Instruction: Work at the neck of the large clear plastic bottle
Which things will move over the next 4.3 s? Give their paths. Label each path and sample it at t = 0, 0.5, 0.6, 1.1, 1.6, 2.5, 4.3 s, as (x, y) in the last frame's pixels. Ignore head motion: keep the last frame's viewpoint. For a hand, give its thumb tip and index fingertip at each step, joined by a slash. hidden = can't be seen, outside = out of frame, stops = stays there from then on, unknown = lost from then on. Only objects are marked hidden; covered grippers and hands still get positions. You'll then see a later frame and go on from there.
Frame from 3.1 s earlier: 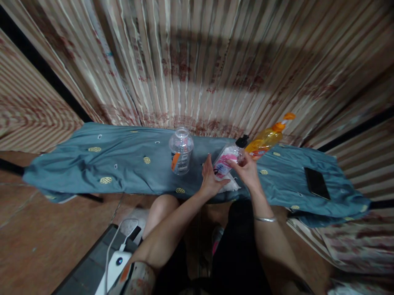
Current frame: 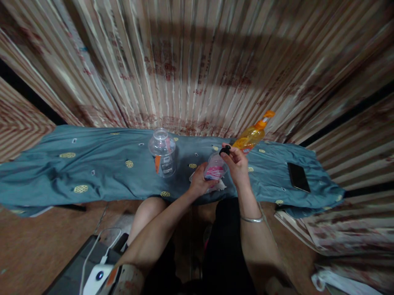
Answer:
black bottle cap: (225, 150) (227, 151) (227, 151) (227, 151) (228, 152) (234, 148) hidden
left hand: (218, 181)/(210, 165) (217, 182)/(210, 165) (217, 182)/(210, 165) (218, 182)/(211, 165) (217, 181)/(211, 165) (219, 182)/(211, 165) (211, 183)/(202, 159)
right hand: (222, 153)/(224, 150) (223, 152)/(225, 150) (225, 152)/(225, 148) (222, 154)/(226, 147) (222, 154)/(227, 147) (230, 150)/(231, 148) (208, 176)/(212, 170)

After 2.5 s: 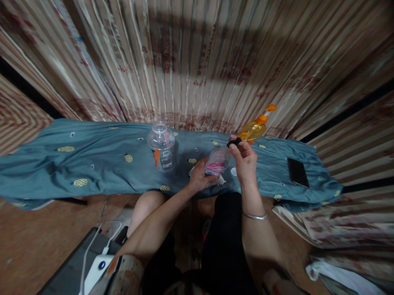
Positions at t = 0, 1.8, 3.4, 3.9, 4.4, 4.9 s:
small clear bottle with pink label: (217, 161) (213, 163) (213, 163) (210, 161) (209, 157) (209, 154)
black bottle cap: (234, 143) hidden hidden (228, 168) stops
left hand: (218, 177)/(211, 160) (210, 177)/(202, 154) (174, 163)/(151, 148) (174, 163)/(160, 154) (175, 164)/(161, 153) (176, 166)/(162, 153)
right hand: (230, 145)/(231, 143) (207, 171)/(211, 165) (206, 173)/(210, 167) (205, 176)/(205, 168) unknown

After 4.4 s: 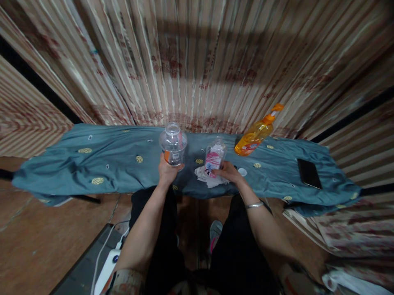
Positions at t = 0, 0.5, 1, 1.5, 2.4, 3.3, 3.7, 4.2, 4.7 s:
large clear plastic bottle with orange label: (174, 146) (174, 146) (179, 147) (188, 146) (194, 143) (181, 146) (179, 148) (178, 149) (176, 149)
small clear bottle with pink label: (216, 158) (215, 154) (215, 152) (217, 148) hidden (217, 152) stops
left hand: (183, 164)/(170, 153) (184, 166)/(170, 154) (187, 169)/(174, 156) (192, 172)/(177, 153) (171, 154)/(180, 153) (157, 155)/(162, 154) (157, 155)/(160, 155) (157, 157)/(152, 150) (158, 158)/(143, 146)

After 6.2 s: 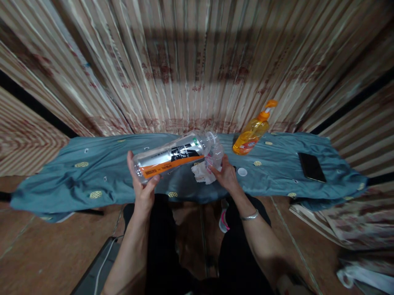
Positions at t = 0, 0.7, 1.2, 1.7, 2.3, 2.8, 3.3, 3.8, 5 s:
left hand: (159, 175)/(129, 152) (158, 175)/(142, 156) (158, 174)/(143, 157) (157, 173)/(142, 158) (157, 168)/(140, 154) (158, 173)/(145, 163) (160, 177)/(146, 166) (166, 180)/(156, 170) (168, 181)/(158, 174)

